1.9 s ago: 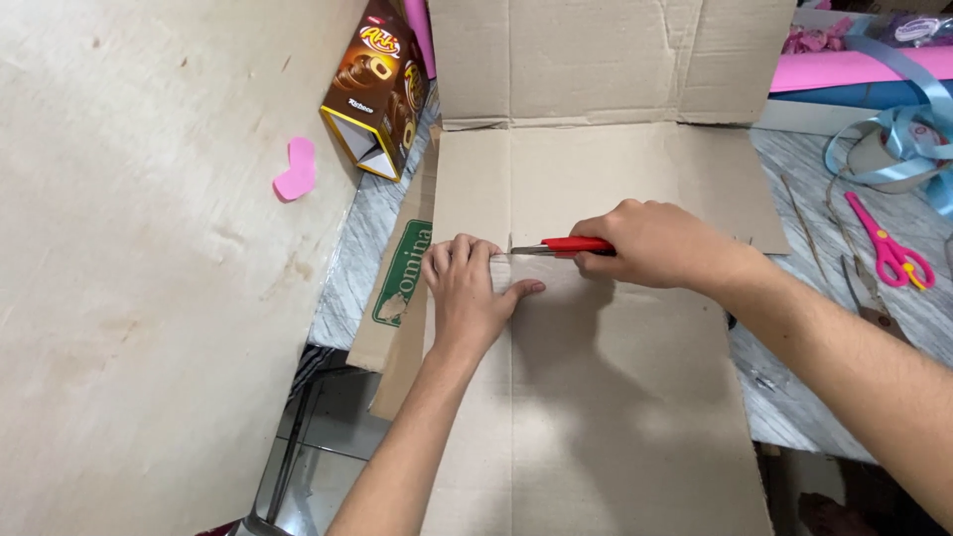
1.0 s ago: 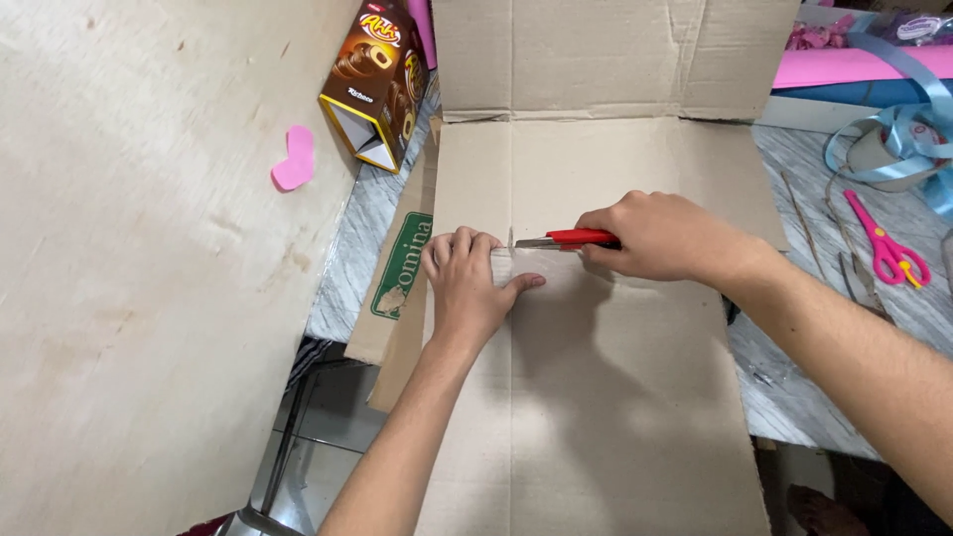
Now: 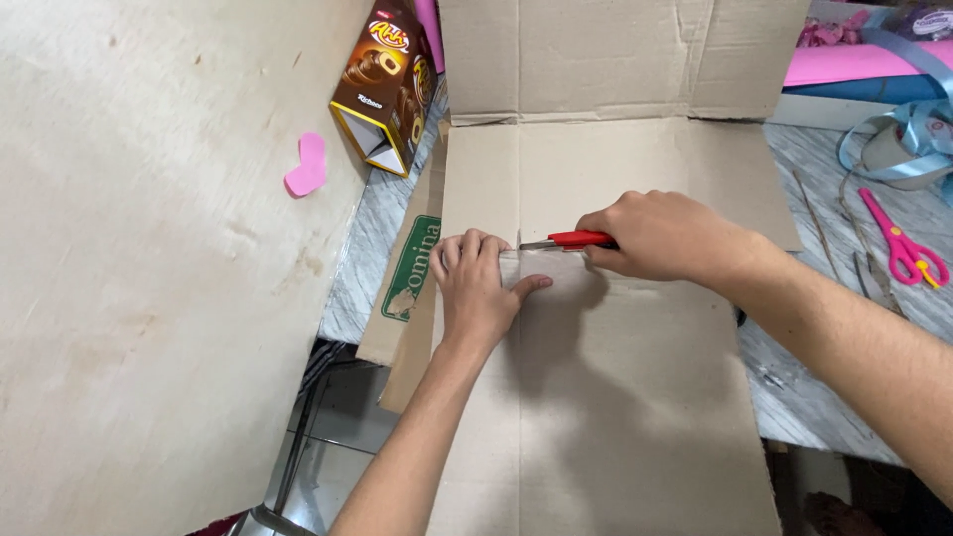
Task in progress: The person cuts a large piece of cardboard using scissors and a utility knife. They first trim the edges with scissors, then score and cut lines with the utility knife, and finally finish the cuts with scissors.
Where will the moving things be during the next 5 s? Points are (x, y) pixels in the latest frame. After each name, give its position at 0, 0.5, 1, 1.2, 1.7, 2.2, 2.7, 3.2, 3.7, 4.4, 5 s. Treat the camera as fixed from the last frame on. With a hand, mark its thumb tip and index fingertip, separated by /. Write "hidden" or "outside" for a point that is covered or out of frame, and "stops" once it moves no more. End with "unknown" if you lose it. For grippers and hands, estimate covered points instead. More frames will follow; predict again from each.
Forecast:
red utility knife: (593, 240) (627, 238) (674, 234) (697, 239) (765, 239) (800, 241) (848, 223) (736, 257) (653, 267) (643, 254) (694, 240)
left hand: (545, 278)/(507, 256) (543, 279)/(507, 255) (547, 277)/(508, 253) (552, 278)/(507, 251) (555, 280)/(507, 252) (555, 280)/(508, 251) (556, 280)/(514, 251) (595, 282)/(555, 240) (662, 268)/(657, 253) (657, 263)/(636, 256) (694, 270)/(665, 279)
right hand: (589, 249)/(602, 249) (630, 244)/(645, 251) (674, 252)/(679, 250) (698, 256)/(692, 250) (772, 260)/(754, 245) (813, 262)/(782, 235) (842, 245)/(825, 222) (747, 248)/(715, 239) (691, 233)/(641, 247) (693, 225)/(636, 229) (725, 217)/(675, 240)

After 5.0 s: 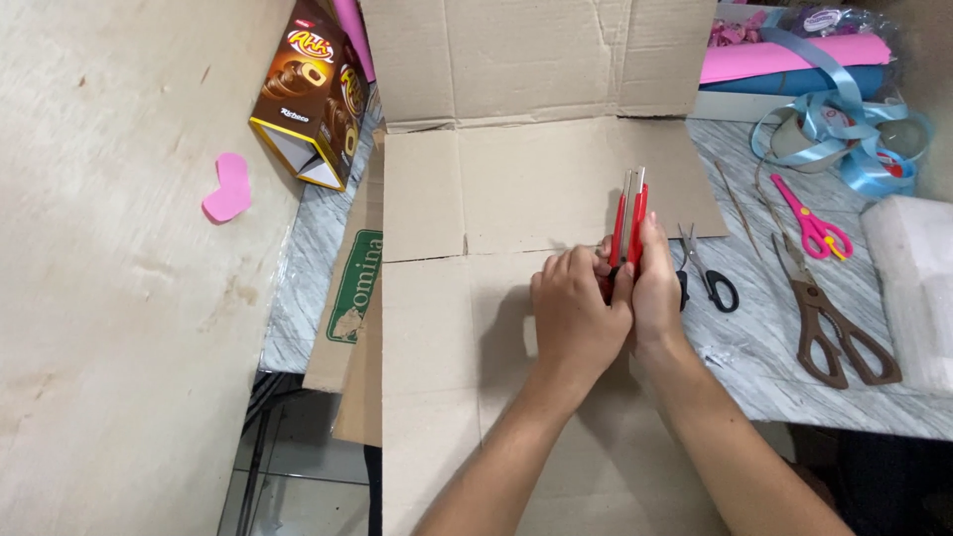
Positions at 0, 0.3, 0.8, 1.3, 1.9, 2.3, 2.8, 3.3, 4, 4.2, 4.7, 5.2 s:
red utility knife: (627, 238) (720, 216) (744, 237) (785, 262) stops
small black-handled scissors: (698, 272) (698, 272) (698, 272) (698, 272) (698, 272) (698, 272) (698, 272) (698, 272) (698, 272) (748, 275) (794, 303) (866, 251)
left hand: (629, 267)/(604, 277) (600, 283)/(582, 265) (535, 288)/(481, 256) (528, 290)/(465, 256) (529, 290)/(461, 253) (529, 291)/(462, 253) (532, 289)/(465, 254) (533, 287)/(466, 255) (531, 294)/(478, 256) (569, 316)/(531, 269) (655, 492)/(655, 421) outside/(724, 512)
right hand: (652, 214)/(610, 239) (691, 227)/(704, 210) (727, 257)/(740, 221) (612, 257)/(654, 253) (612, 260)/(654, 255) (638, 249)/(648, 251) (641, 251)/(648, 247) (635, 252)/(644, 246) (691, 281)/(715, 263) (700, 289)/(721, 269) (732, 306)/(717, 281) (751, 262)/(715, 250)

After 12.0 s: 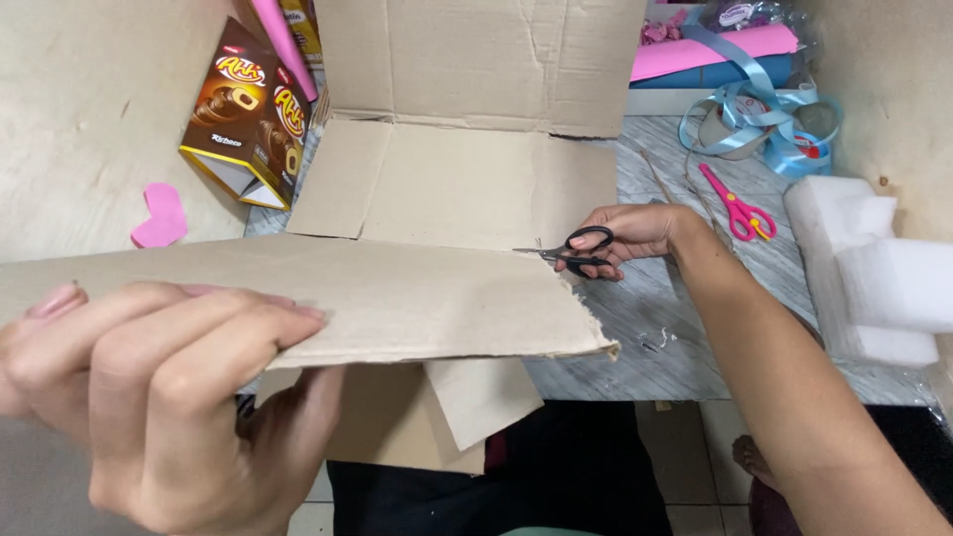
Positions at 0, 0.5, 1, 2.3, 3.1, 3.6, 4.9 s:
right hand: (571, 249)/(557, 272) (572, 262)/(569, 277) (577, 263)/(563, 274) (569, 267)/(560, 279) (560, 270)/(553, 282) (562, 268)/(557, 279) (574, 278)/(573, 271)

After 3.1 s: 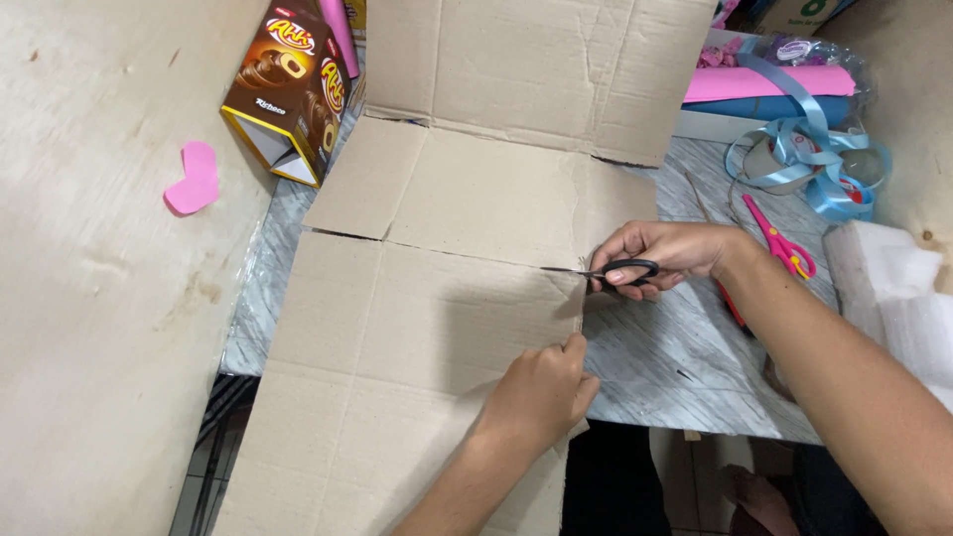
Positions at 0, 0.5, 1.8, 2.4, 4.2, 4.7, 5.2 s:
small black-handled scissors: (605, 275) (614, 271) (624, 269) (640, 232) (651, 222) stops
large brown-handled scissors: (777, 372) (777, 372) (777, 372) (777, 372) (812, 311) (824, 313) (886, 294)
left hand: (581, 377)/(569, 372) (579, 380)/(554, 336) (508, 302)/(487, 261) (563, 348)/(569, 362) unknown
right hand: (606, 283)/(594, 295) (612, 282)/(601, 293) (624, 294)/(618, 286) (654, 253)/(646, 222) (778, 340)/(807, 316) (767, 337)/(790, 348) (817, 320)/(828, 281)

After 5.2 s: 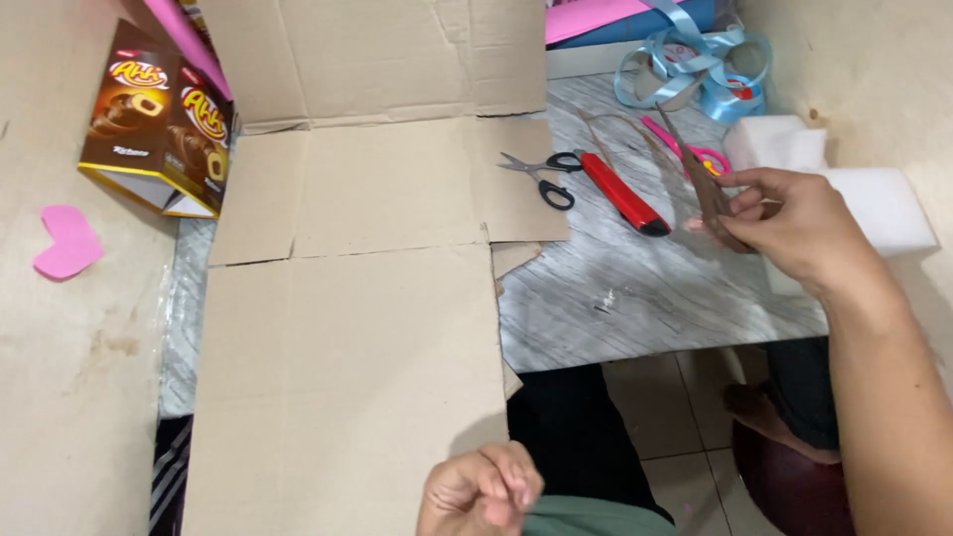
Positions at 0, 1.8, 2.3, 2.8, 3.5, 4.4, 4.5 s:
large brown-handled scissors: (709, 191) (468, 231) (418, 240) (413, 250) (391, 216) (368, 221) (361, 220)
right hand: (702, 227)/(709, 187) (574, 205)/(550, 229) (539, 219)/(531, 237) (550, 230)/(528, 238) (546, 228)/(518, 234) (536, 239)/(513, 250) (538, 239)/(513, 248)

